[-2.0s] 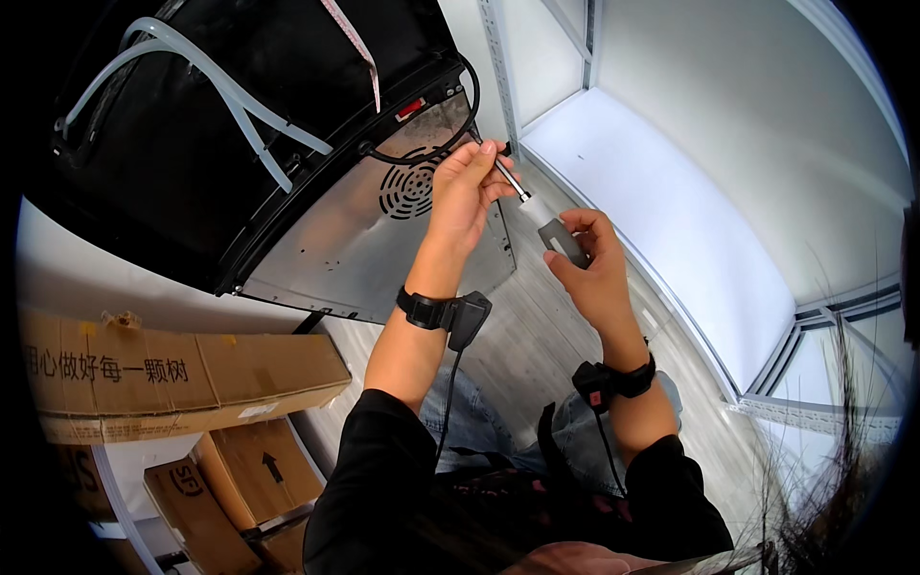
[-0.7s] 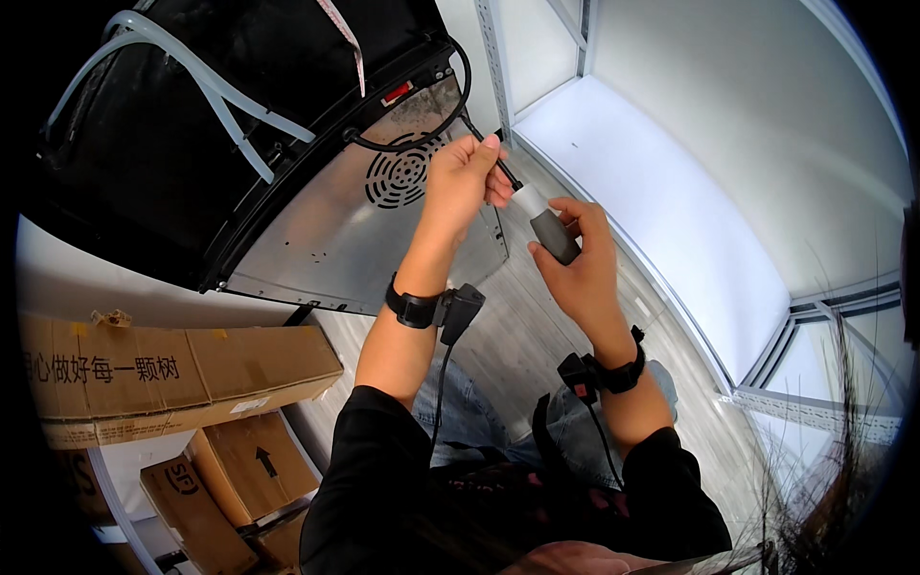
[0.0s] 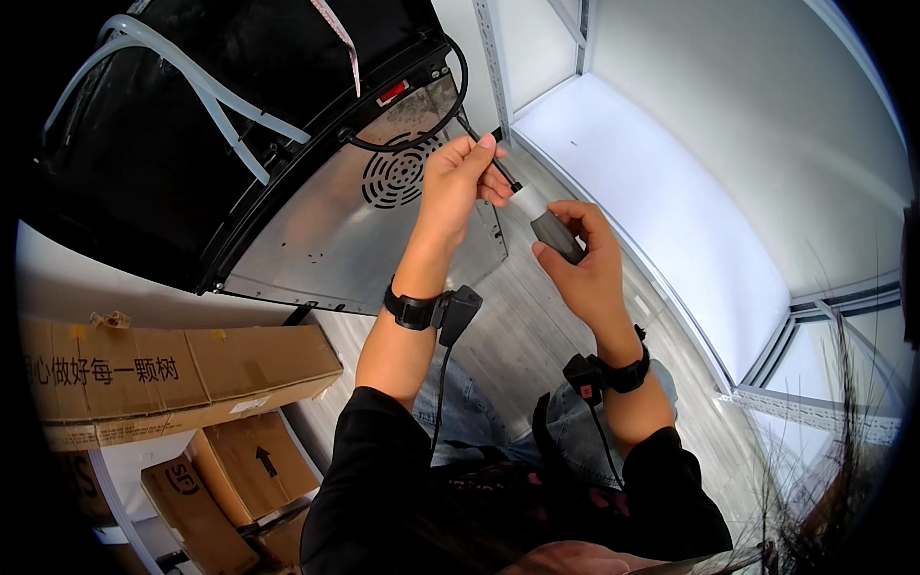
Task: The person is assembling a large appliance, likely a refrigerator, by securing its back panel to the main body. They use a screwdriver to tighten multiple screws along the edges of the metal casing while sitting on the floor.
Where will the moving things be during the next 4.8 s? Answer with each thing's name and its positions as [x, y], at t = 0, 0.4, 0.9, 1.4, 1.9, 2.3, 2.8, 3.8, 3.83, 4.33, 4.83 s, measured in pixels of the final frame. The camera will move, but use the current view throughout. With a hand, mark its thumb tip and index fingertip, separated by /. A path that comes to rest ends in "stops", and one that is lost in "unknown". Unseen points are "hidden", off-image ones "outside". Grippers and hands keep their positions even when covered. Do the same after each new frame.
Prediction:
screwdriver with gray handle: [529, 201] [529, 200] [522, 203] [526, 204] [538, 201] [538, 202] [548, 201] [532, 200] [532, 200] [532, 197] [524, 200]
left hand: [487, 135]/[501, 157] [486, 134]/[500, 155] [480, 134]/[496, 147] [481, 132]/[498, 144] [448, 121]/[482, 114] [451, 115]/[477, 108] [450, 116]/[479, 111] [444, 121]/[485, 112] [444, 121]/[485, 112] [449, 119]/[484, 111] [466, 121]/[485, 117]

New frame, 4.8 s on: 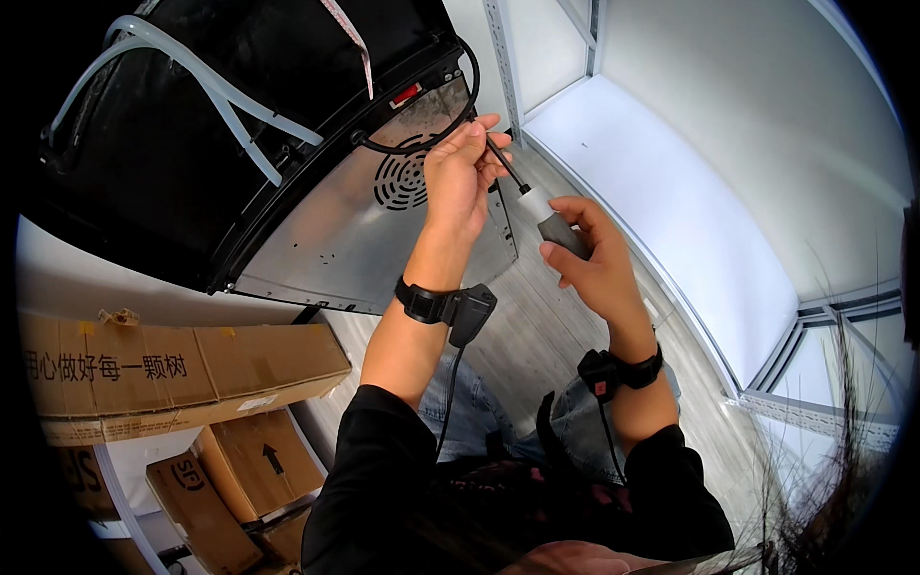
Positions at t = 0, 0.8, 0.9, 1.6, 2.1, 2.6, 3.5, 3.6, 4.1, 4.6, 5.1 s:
screwdriver with gray handle: [535, 204] [537, 205] [538, 206] [539, 209] [541, 210] [549, 206] [556, 209] [564, 207] [610, 174] [646, 219] [725, 215]
small dark screw: hidden hidden hidden hidden hidden hidden hidden hidden [570, 198] [643, 226] [676, 240]
left hand: [478, 124]/[497, 120] [480, 128]/[498, 120] [480, 128]/[498, 119] [474, 130]/[499, 121] [462, 117]/[490, 114] [459, 117]/[488, 115] [475, 140]/[500, 142] [484, 150]/[508, 153] [568, 205]/[581, 212] [638, 248]/[639, 252] [677, 243]/[673, 249]
right hand: [545, 251]/[554, 210] [539, 251]/[552, 209] [540, 250]/[553, 208] [544, 250]/[558, 213] [550, 247]/[562, 213] [556, 244]/[568, 213] [563, 247]/[575, 214] [569, 245]/[583, 213] [609, 204]/[611, 187] [650, 244]/[648, 228] [727, 232]/[724, 224]

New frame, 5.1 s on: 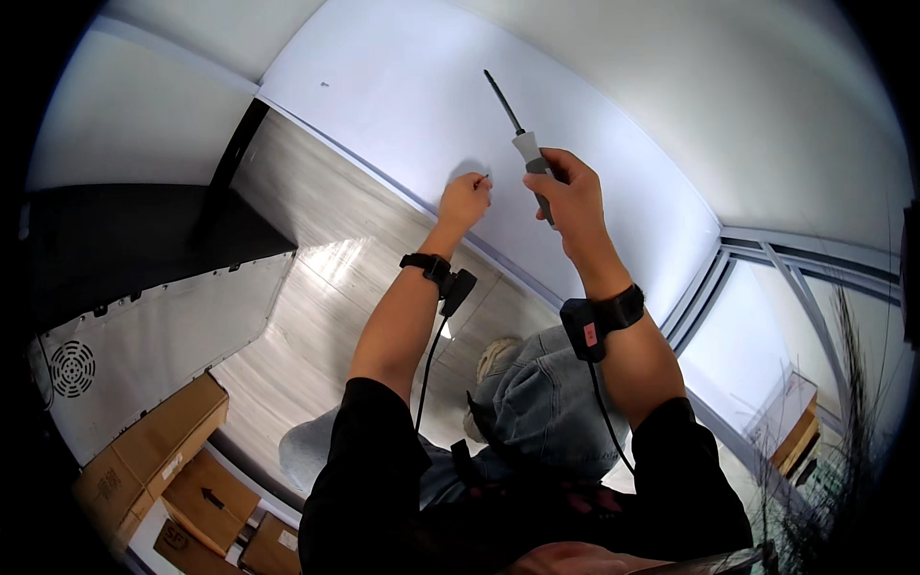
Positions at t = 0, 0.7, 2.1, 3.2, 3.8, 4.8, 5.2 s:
screwdriver with gray handle: [526, 145] [466, 142] [147, 321] [132, 324] [144, 330] [164, 327] [164, 324]
left hand: [487, 180]/[487, 187] [447, 204]/[448, 212] [111, 283]/[120, 257] [109, 286]/[127, 282] [119, 291]/[143, 292] [146, 312]/[156, 291] [129, 300]/[143, 278]
right hand: [529, 177]/[532, 158] [469, 176]/[476, 152] [176, 374]/[163, 349] [171, 376]/[137, 372] [180, 373]/[157, 370] [189, 365]/[182, 321] [197, 359]/[186, 322]

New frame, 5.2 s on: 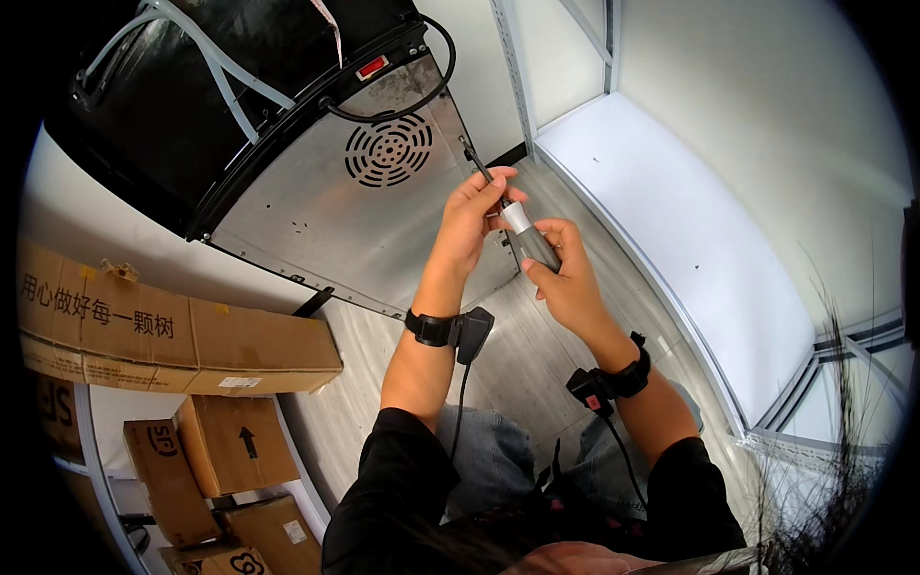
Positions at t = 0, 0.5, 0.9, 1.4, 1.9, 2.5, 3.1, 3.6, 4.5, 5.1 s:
screwdriver with gray handle: [515, 217] [526, 227] [583, 244] [697, 273] [755, 253] [703, 236] [554, 253] [528, 236] stops
small dark screw: hidden hidden [554, 171] hidden hidden hidden [689, 267] stops
left hand: [499, 176]/[515, 174] [461, 151]/[485, 149] [530, 168]/[545, 172] [641, 232]/[644, 234] [681, 278]/[679, 276] [655, 260]/[655, 261] [517, 210]/[531, 207] [499, 190]/[498, 180] [502, 190]/[494, 178] [506, 193]/[517, 203]
right hand: [528, 262]/[539, 229] [539, 272]/[548, 238] [594, 284]/[602, 257] [705, 295]/[705, 285] [758, 281]/[757, 273] [713, 264]/[713, 256] [572, 280]/[571, 263] [547, 268]/[552, 257] [548, 266]/[552, 259] [542, 270]/[556, 250]

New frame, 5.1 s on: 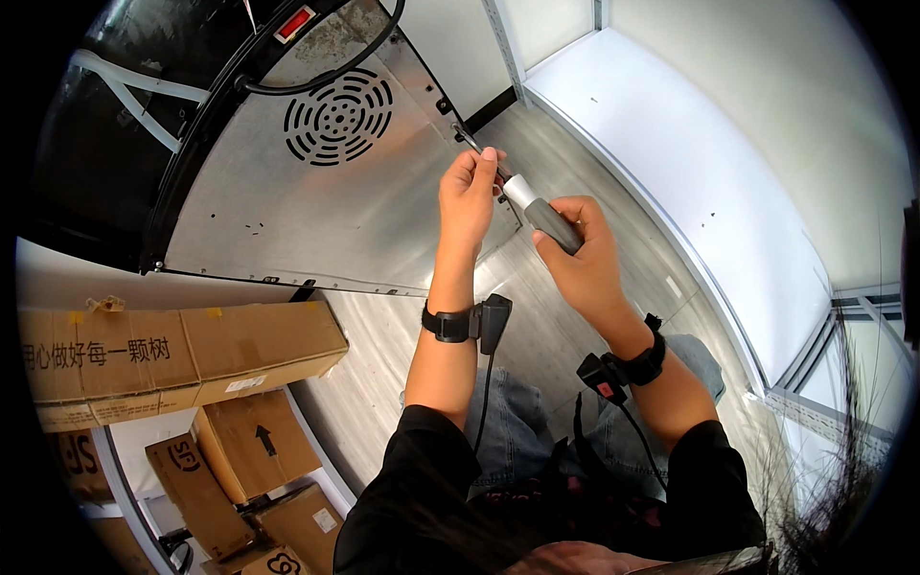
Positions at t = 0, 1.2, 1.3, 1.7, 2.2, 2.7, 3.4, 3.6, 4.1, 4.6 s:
left hand: [490, 149]/[504, 158] [520, 177]/[521, 176] [518, 176]/[522, 175] [520, 179]/[524, 188] [523, 182]/[520, 189] [528, 178]/[523, 185] [525, 170]/[516, 186] [526, 170]/[516, 187] [526, 177]/[526, 182] [523, 182]/[525, 175]

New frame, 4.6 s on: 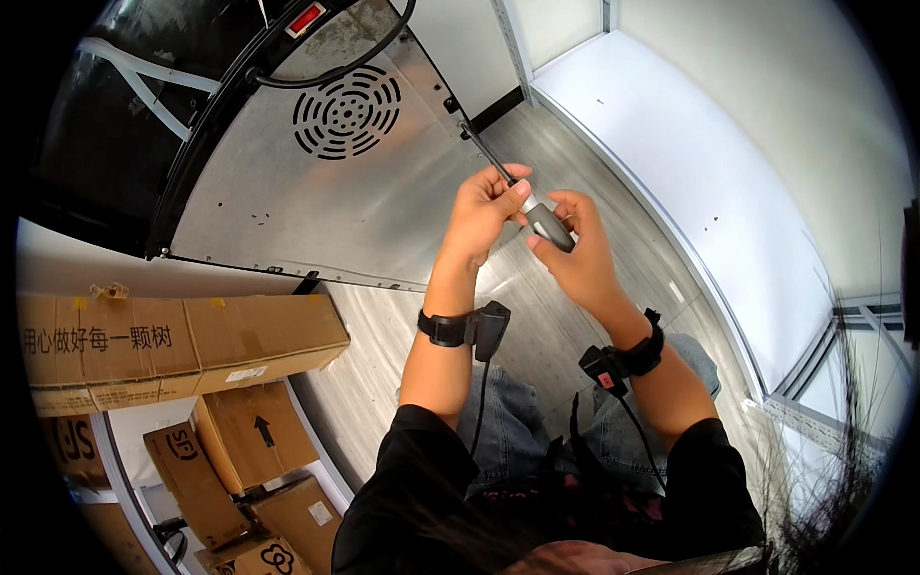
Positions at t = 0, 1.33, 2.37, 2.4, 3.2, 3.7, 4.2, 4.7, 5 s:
screwdriver with gray handle: [529, 201] [525, 203] [524, 212] [524, 212] [536, 212] [561, 210] [628, 211] [543, 221] [529, 217]
left hand: [525, 181]/[527, 174] [532, 182]/[530, 182] [528, 186]/[525, 179] [528, 186]/[526, 179] [459, 154]/[478, 150] [500, 154]/[522, 161] [561, 161]/[579, 168] [500, 180]/[518, 180] [486, 159]/[501, 157]
right hand: [537, 240]/[548, 205] [533, 239]/[547, 204] [534, 238]/[537, 216] [534, 238]/[537, 216] [552, 240]/[552, 220] [585, 237]/[580, 219] [647, 231]/[642, 221] [560, 240]/[560, 234] [542, 242]/[543, 232]

